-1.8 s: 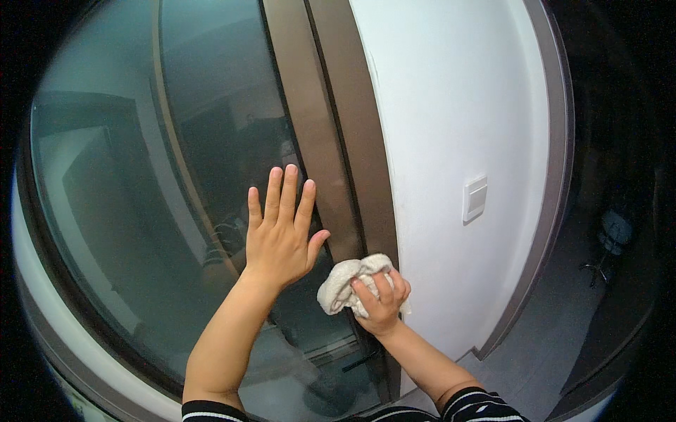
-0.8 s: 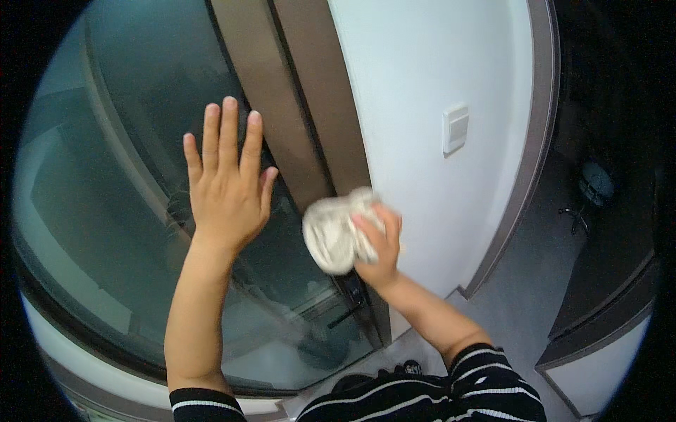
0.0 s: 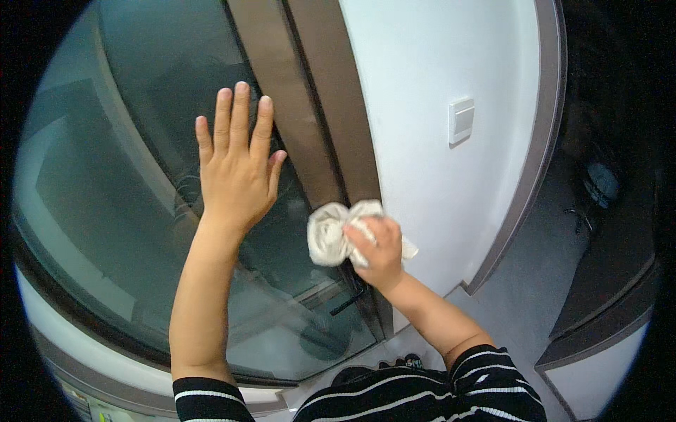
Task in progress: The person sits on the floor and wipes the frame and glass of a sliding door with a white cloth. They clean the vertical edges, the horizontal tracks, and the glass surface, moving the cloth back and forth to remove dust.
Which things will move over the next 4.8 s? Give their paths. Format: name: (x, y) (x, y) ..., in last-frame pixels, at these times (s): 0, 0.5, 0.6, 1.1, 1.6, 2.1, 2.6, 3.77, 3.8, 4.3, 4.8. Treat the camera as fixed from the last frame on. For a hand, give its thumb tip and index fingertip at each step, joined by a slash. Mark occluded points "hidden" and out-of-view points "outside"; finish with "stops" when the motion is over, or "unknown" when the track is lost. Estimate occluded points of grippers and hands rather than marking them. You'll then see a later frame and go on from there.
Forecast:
white cleaning cloth: (344, 232) (297, 84) (299, 115) (331, 213) (330, 226) (325, 254) (288, 147) (290, 153) (289, 146) (320, 274) (316, 284)
right hand: (357, 253)/(349, 234) (304, 113)/(290, 71) (312, 140)/(299, 102) (339, 218)/(328, 195) (345, 235)/(339, 209) (323, 287)/(331, 230) (384, 227)/(397, 201) (399, 240)/(406, 220) (399, 239)/(407, 220) (368, 269)/(367, 262) (366, 286)/(360, 284)

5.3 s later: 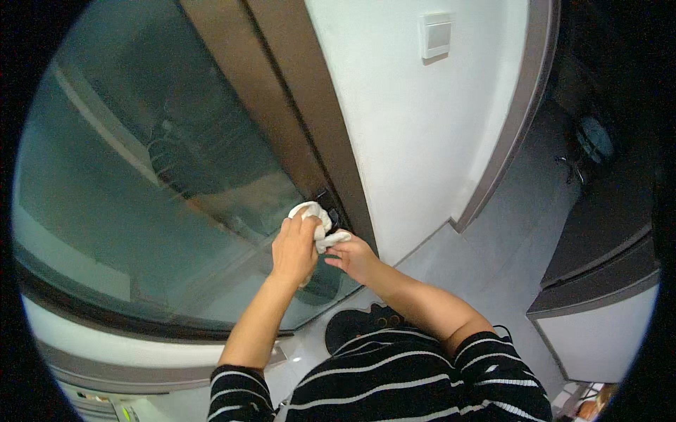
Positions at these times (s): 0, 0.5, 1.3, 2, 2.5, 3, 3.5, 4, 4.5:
white cleaning cloth: (316, 225) (329, 219) (326, 245) (344, 208) (329, 233) (331, 218) (329, 224) (330, 227) (342, 238)
left hand: (315, 232)/(319, 215) (327, 233)/(336, 219) (310, 243)/(320, 230) (325, 254)/(322, 237) (323, 253)/(323, 254) (320, 251)/(322, 242) (321, 252)/(320, 250) (320, 251)/(323, 244) (320, 254)/(325, 244)
right hand: (332, 240)/(326, 230) (338, 246)/(334, 233) (339, 256)/(335, 237) (338, 222)/(340, 200) (323, 240)/(332, 219) (325, 227)/(339, 204) (320, 233)/(334, 212) (326, 231)/(340, 208) (337, 227)/(343, 219)

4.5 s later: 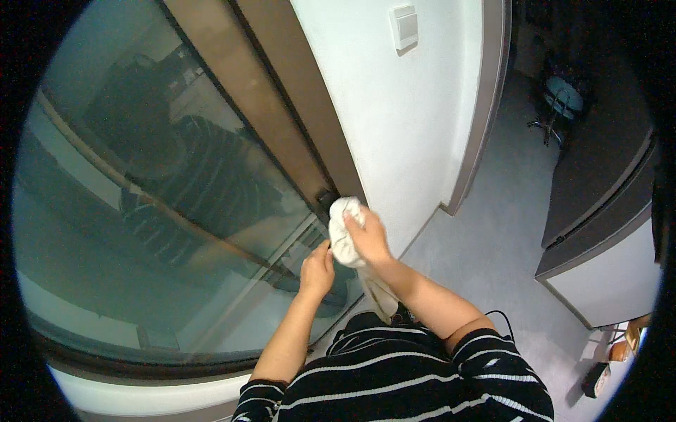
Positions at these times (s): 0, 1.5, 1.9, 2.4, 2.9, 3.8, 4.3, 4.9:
white cleaning cloth: (346, 232) (342, 249) (342, 248) (339, 253) (333, 267) (328, 269) (332, 256) (335, 256)
left hand: (328, 254)/(330, 244) (317, 262)/(318, 250) (313, 273)/(315, 258) (312, 278)/(316, 257) (309, 278)/(309, 261) (301, 277)/(304, 263) (316, 261)/(316, 253) (320, 265)/(318, 255)
right hand: (340, 222)/(343, 215) (342, 227)/(335, 228) (341, 229)/(340, 223) (336, 233)/(340, 225) (325, 266)/(330, 246) (326, 271)/(331, 259) (330, 251)/(328, 240) (332, 237)/(334, 232)

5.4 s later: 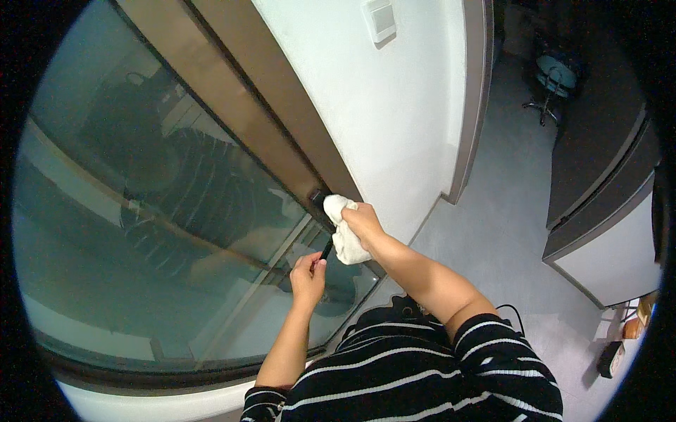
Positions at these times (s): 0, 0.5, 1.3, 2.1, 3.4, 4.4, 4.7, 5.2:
white cleaning cloth: (344, 228) (340, 225) (348, 240) (344, 266) (351, 258) (315, 214) (312, 211) (319, 192)
left hand: (323, 262)/(320, 255) (324, 260)/(319, 255) (323, 257)/(321, 250) (319, 259)/(319, 253) (317, 251)/(319, 241) (316, 258)/(319, 253) (320, 260)/(322, 253) (322, 261)/(322, 244)
right hand: (335, 212)/(335, 215) (335, 208)/(338, 208) (339, 221)/(342, 217) (337, 253)/(333, 249) (350, 243)/(346, 239) (318, 205)/(315, 186) (316, 209)/(311, 186) (321, 187)/(326, 163)

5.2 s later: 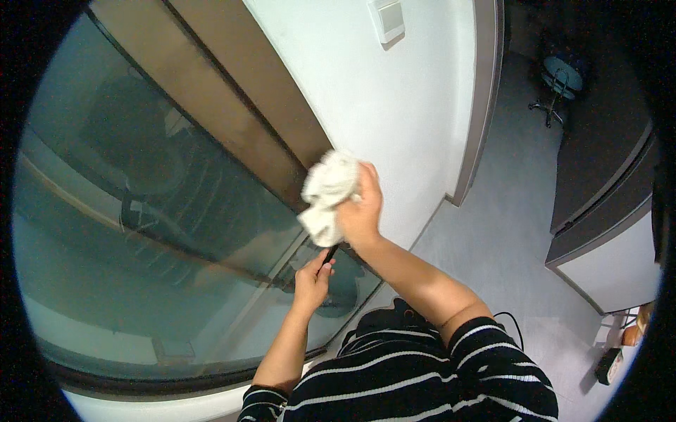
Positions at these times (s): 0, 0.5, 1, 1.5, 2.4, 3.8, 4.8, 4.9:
white cleaning cloth: (328, 196) (318, 210) (308, 201) (296, 180) (339, 207) (336, 277) (360, 226) (350, 223)
left hand: (328, 265)/(328, 248) (329, 266)/(328, 248) (330, 265)/(326, 249) (332, 266)/(329, 247) (338, 270)/(330, 244) (317, 312)/(297, 281) (323, 274)/(309, 278) (321, 273)/(309, 280)
right hand: (331, 190)/(337, 166) (319, 198)/(312, 178) (315, 201)/(307, 177) (301, 175)/(300, 141) (342, 207)/(347, 187) (337, 268)/(342, 260) (359, 235)/(373, 210) (354, 236)/(367, 211)

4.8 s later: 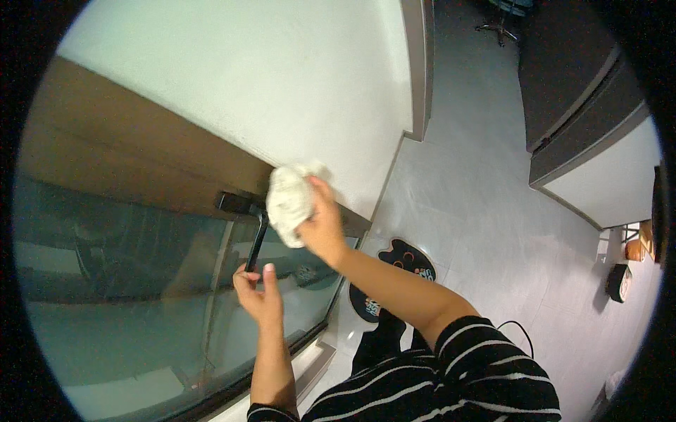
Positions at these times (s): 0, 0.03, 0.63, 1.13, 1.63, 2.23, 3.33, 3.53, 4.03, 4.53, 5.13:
white cleaning cloth: (290, 203) (280, 202) (291, 236) (310, 211) (333, 220) (360, 230) (351, 240) (349, 241) (352, 239) (336, 285) (344, 282)
left hand: (269, 268)/(257, 276) (266, 267)/(257, 278) (258, 267)/(247, 257) (265, 269)/(239, 252) (313, 261)/(291, 253) (329, 253)/(324, 246) (324, 272)/(318, 268) (325, 275)/(318, 270) (328, 275)/(321, 271) (329, 277)/(324, 272) (331, 283)/(326, 278)
right hand: (293, 213)/(301, 180) (290, 215)/(295, 183) (294, 246)/(300, 221) (308, 217)/(318, 197) (327, 225)/(336, 208) (363, 223)/(362, 221) (347, 241)/(353, 234) (346, 244)/(350, 236) (351, 240)/(356, 234) (341, 269)/(338, 270) (347, 262)/(343, 265)

